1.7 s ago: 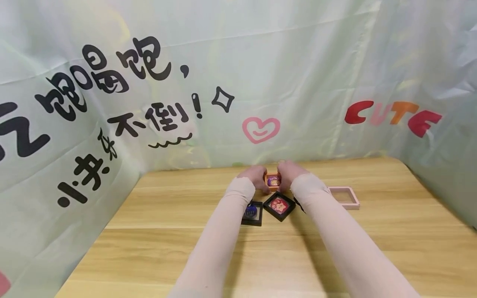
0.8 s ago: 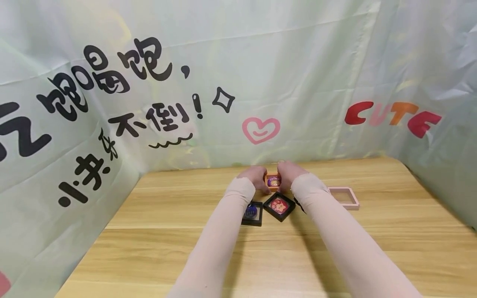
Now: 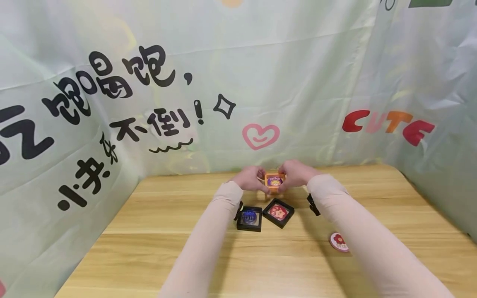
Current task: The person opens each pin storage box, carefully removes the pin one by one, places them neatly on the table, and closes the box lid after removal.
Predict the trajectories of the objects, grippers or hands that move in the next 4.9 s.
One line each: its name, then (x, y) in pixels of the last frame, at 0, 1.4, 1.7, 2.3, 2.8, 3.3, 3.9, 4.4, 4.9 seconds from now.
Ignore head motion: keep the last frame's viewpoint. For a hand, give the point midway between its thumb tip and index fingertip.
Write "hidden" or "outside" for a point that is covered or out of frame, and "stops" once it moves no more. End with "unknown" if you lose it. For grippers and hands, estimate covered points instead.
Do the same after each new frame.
orange pin storage box: (274, 183) (290, 189) (288, 195) (284, 214) (282, 217) (281, 218) (279, 218) (280, 219) (278, 215)
round purple cartoon pin: (274, 181) (290, 189) (288, 195) (283, 214) (282, 217) (280, 217) (279, 218) (280, 219) (278, 215)
left hand: (273, 186) (288, 193) (286, 200) (285, 218) (283, 224) (280, 224) (279, 223) (281, 224) (281, 218)
right hand: (283, 188) (295, 191) (295, 198) (290, 218) (288, 221) (285, 222) (284, 222) (287, 224) (285, 221)

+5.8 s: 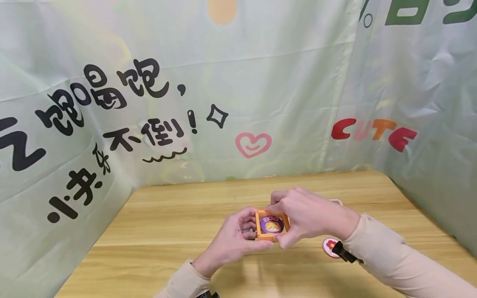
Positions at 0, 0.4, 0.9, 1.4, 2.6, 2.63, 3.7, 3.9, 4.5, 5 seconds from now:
right hand: (280, 232) (283, 236) (283, 235) (284, 235) (277, 225) (276, 224) (276, 212) (279, 209) (278, 202) (277, 199)

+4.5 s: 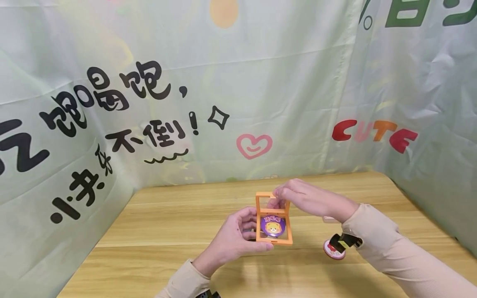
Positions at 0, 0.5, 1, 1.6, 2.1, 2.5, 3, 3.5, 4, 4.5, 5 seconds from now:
orange pin storage box: (274, 219) (274, 218) (268, 211) (262, 205) (262, 204) stops
round purple cartoon pin: (274, 227) (274, 228) (267, 221) (262, 215) (262, 214) (262, 213) (262, 213) (262, 213) (265, 212) (270, 209) (277, 207)
left hand: (275, 231) (276, 234) (270, 225) (264, 219) stops
right hand: (279, 203) (278, 200) (277, 196) (294, 195) (267, 213) (260, 217) (262, 218) (262, 217) (265, 216) (270, 212) (276, 210)

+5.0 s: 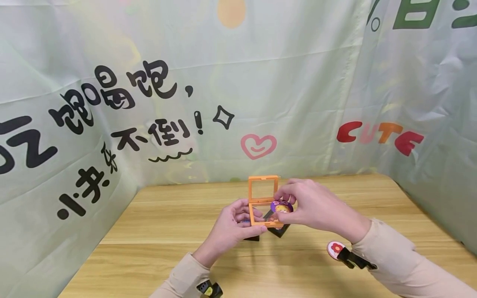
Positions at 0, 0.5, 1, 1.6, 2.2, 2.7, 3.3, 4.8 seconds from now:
orange pin storage box: (264, 203) (264, 202) (263, 202) (263, 201) (264, 201) (263, 202) (263, 202) (273, 212)
round purple cartoon pin: (282, 208) (292, 208) (304, 212) (309, 228) (311, 242) (314, 246) (316, 250) (318, 252)
left hand: (266, 217) (265, 216) (264, 215) (264, 215) (265, 216) (265, 216) (264, 216) (274, 227)
right hand: (281, 211) (292, 210) (302, 215) (309, 232) (312, 246) (314, 251) (317, 254) (282, 194)

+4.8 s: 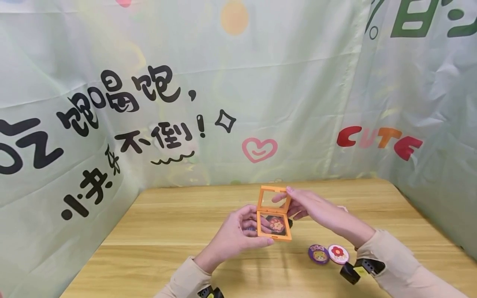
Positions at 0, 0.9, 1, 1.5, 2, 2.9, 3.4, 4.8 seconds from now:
orange pin storage box: (274, 214) (269, 219) (270, 218) (269, 218) (271, 221) (271, 223) (272, 222) (285, 206)
left hand: (275, 228) (271, 223) (271, 223) (272, 224) (273, 226) (272, 229) (273, 228) (282, 212)
right hand: (283, 197) (279, 211) (279, 212) (278, 216) (275, 219) (275, 223) (275, 224) (287, 208)

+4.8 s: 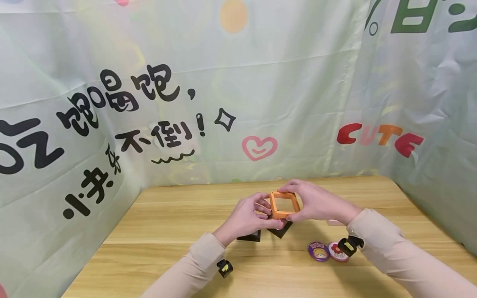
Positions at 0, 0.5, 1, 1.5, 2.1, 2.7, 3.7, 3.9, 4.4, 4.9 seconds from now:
orange pin storage box: (285, 204) (298, 199) (304, 205) (310, 210) (314, 214) (317, 215) (331, 216) stops
left hand: (281, 210) (276, 215) (271, 218) (269, 221) (272, 222) (271, 220) (277, 220) (277, 223) (277, 233) (277, 233)
right hand: (287, 206) (297, 203) (306, 210) (313, 215) (316, 218) (321, 219) (291, 218) (285, 221) (281, 224) (286, 231)

